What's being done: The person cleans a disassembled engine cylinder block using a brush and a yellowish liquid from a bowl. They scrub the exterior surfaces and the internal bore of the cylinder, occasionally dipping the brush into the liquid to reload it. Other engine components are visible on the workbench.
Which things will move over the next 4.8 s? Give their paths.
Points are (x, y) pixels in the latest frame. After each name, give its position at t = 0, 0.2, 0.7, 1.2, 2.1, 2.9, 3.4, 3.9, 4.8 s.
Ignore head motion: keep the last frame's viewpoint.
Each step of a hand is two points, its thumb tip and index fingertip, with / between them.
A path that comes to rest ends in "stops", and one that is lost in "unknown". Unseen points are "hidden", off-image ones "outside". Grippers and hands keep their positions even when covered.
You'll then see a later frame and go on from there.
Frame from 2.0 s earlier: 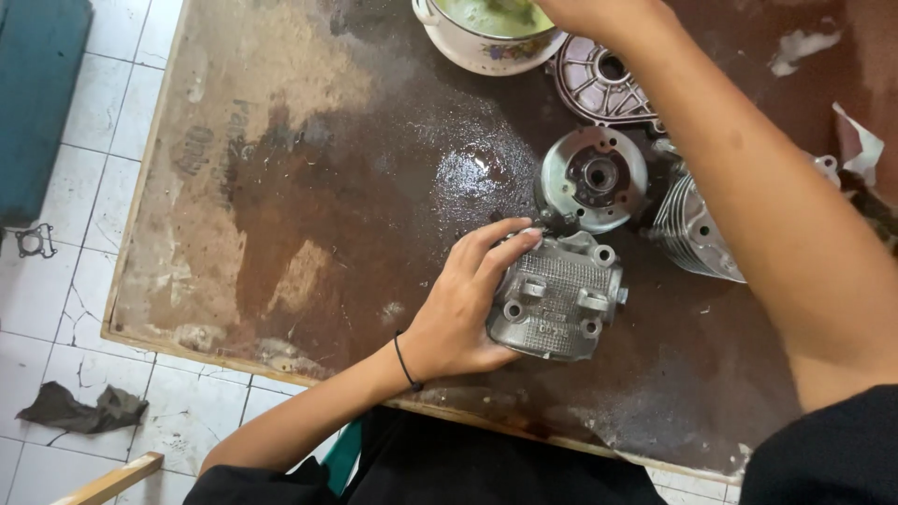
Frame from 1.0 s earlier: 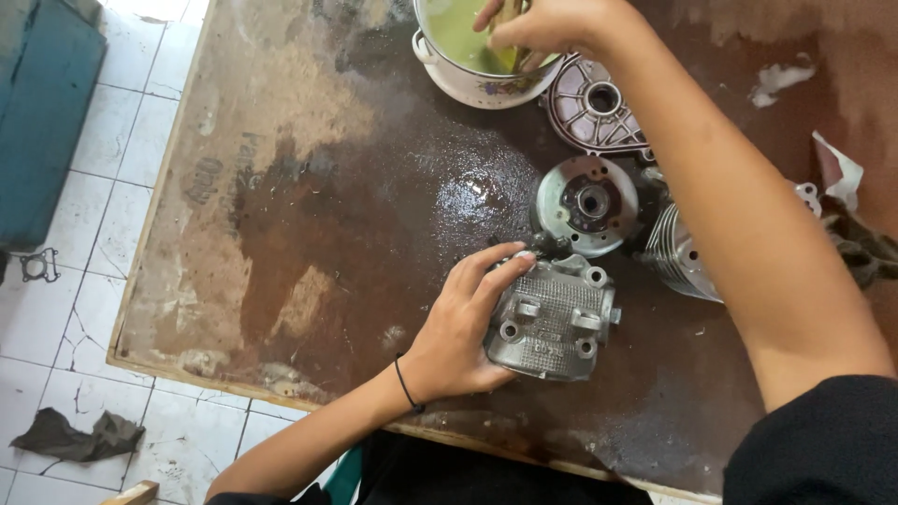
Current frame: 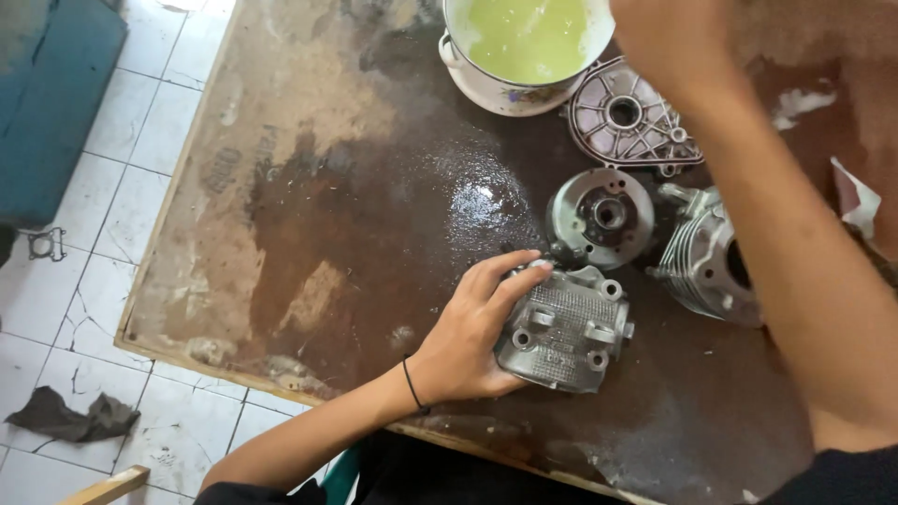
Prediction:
wooden paintbrush with red tip: (608, 50) (629, 53) (643, 58) (648, 78) (657, 280) (625, 311) (627, 271) (671, 265) (631, 249)
left hand: (549, 365)/(546, 265) (549, 360)/(545, 261) (550, 363)/(543, 264) (553, 363)/(544, 264) (559, 367)/(529, 257) (559, 367)/(504, 244) (556, 370)/(511, 247) (560, 368)/(520, 253) (551, 365)/(504, 256)

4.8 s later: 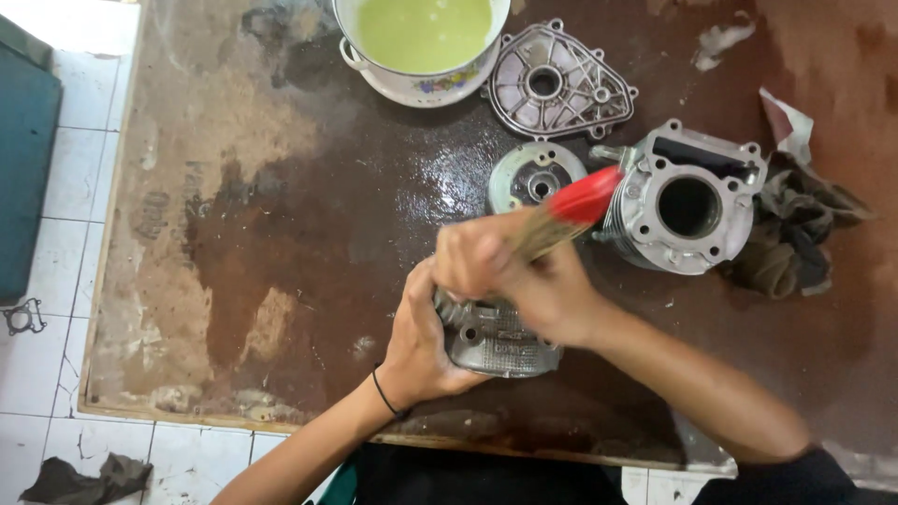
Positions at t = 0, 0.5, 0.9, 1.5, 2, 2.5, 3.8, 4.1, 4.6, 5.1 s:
wooden paintbrush with red tip: (533, 238) (518, 276) (634, 242) (635, 222) (576, 252) (467, 242) (462, 217) (603, 226) (515, 222) (415, 275)
left hand: (510, 359)/(439, 259) (520, 356)/(453, 254) (514, 358)/(443, 255) (516, 360)/(460, 259) (513, 364)/(435, 257) (510, 362)/(426, 268) (504, 364)/(439, 270) (513, 362)/(448, 262) (508, 364)/(425, 259) (512, 362)/(443, 261)
right hand: (484, 257)/(507, 298) (473, 265)/(480, 292) (567, 237)/(592, 298) (564, 222)/(588, 282) (512, 242)/(505, 292) (401, 259)/(453, 303) (399, 231)/(450, 288) (530, 223)/(563, 282) (455, 224)/(478, 274) (372, 287)/(402, 316)

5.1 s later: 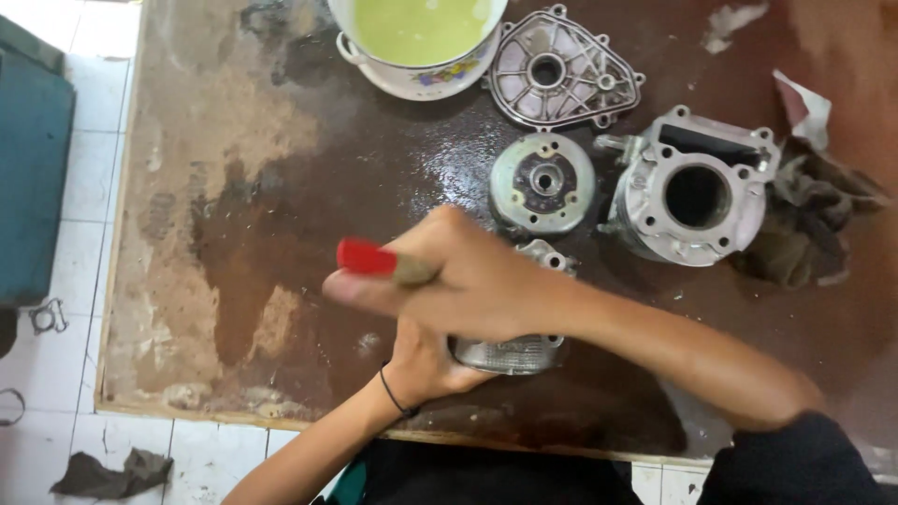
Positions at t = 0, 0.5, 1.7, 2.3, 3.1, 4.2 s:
wooden paintbrush with red tip: (411, 271) (558, 212) (630, 221) (632, 226) (579, 213) (626, 231)
left hand: (514, 356)/(442, 254) (524, 355)/(464, 252) (519, 354)/(447, 250) (518, 354)/(443, 247) (518, 355)/(467, 253) (515, 355)/(466, 250)
right hand: (366, 284)/(399, 312) (507, 216)/(556, 274) (570, 216)/(604, 278) (571, 224)/(612, 284) (516, 214)/(531, 259) (573, 237)/(619, 291)

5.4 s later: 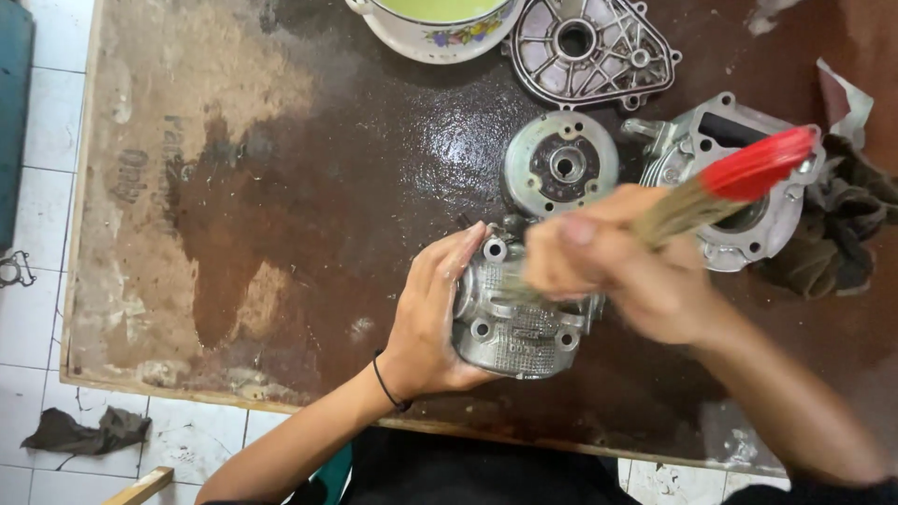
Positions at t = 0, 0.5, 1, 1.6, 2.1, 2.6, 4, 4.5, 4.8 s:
wooden paintbrush with red tip: (652, 227) (571, 219) (714, 301) (541, 370) (541, 379) (583, 408) (590, 416) (625, 407) (615, 425)
left hand: (525, 351)/(476, 228) (513, 346)/(467, 246) (526, 356)/(479, 232) stops
right hand: (577, 228)/(614, 287) (503, 215)/(514, 280) (679, 310)/(662, 253) (538, 412)/(532, 373) (533, 442)/(525, 391) (586, 461)/(573, 410) (559, 428)/(564, 408) (591, 407)/(588, 382) (584, 441)/(587, 416)

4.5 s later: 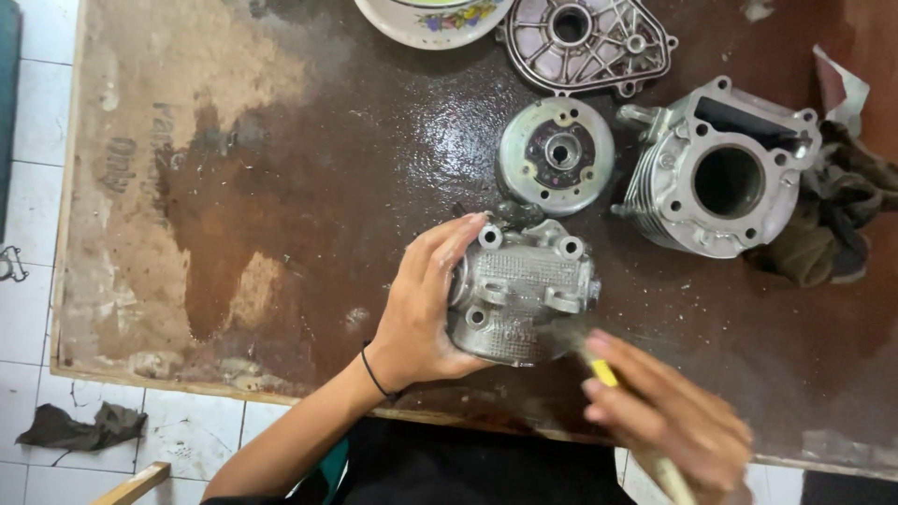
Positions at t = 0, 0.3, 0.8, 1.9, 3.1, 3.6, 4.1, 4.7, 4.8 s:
wooden paintbrush with red tip: (620, 398) (610, 416) (625, 413) (490, 430) (617, 428) (617, 416) (648, 423) (686, 381) (691, 391)
left hand: (516, 338)/(474, 220) (517, 335)/(474, 219) (517, 336)/(474, 214) (504, 323)/(472, 216) (518, 338)/(477, 215) stops
right hand: (586, 398)/(583, 373) (579, 432)/(582, 407) (622, 419)/(616, 383) (483, 453)/(451, 439) (595, 451)/(595, 422) (584, 400)/(578, 384) (618, 411)/(616, 386) (641, 353)/(654, 333) (655, 362)/(669, 343)

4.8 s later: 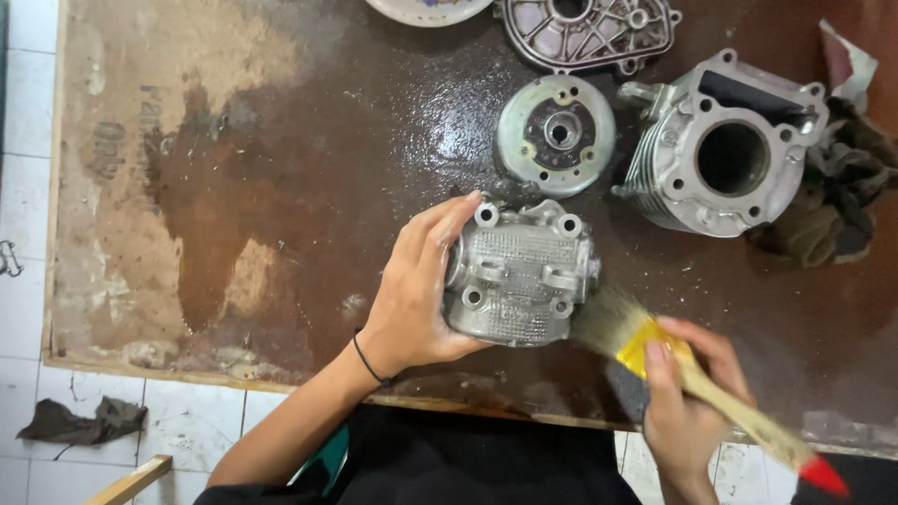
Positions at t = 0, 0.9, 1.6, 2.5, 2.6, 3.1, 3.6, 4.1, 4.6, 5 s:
wooden paintbrush with red tip: (695, 379) (693, 402) (691, 400) (674, 381) (685, 362) (684, 355) (695, 369) (692, 378) (686, 384) (671, 363)
right hand: (657, 350)/(672, 330) (655, 373)/(663, 341) (654, 359)/(667, 337) (630, 353)/(642, 331) (639, 332)/(649, 312) (633, 322)/(642, 296) (650, 332)/(658, 309) (650, 343)/(657, 321) (646, 358)/(650, 341) (633, 327)/(634, 311)

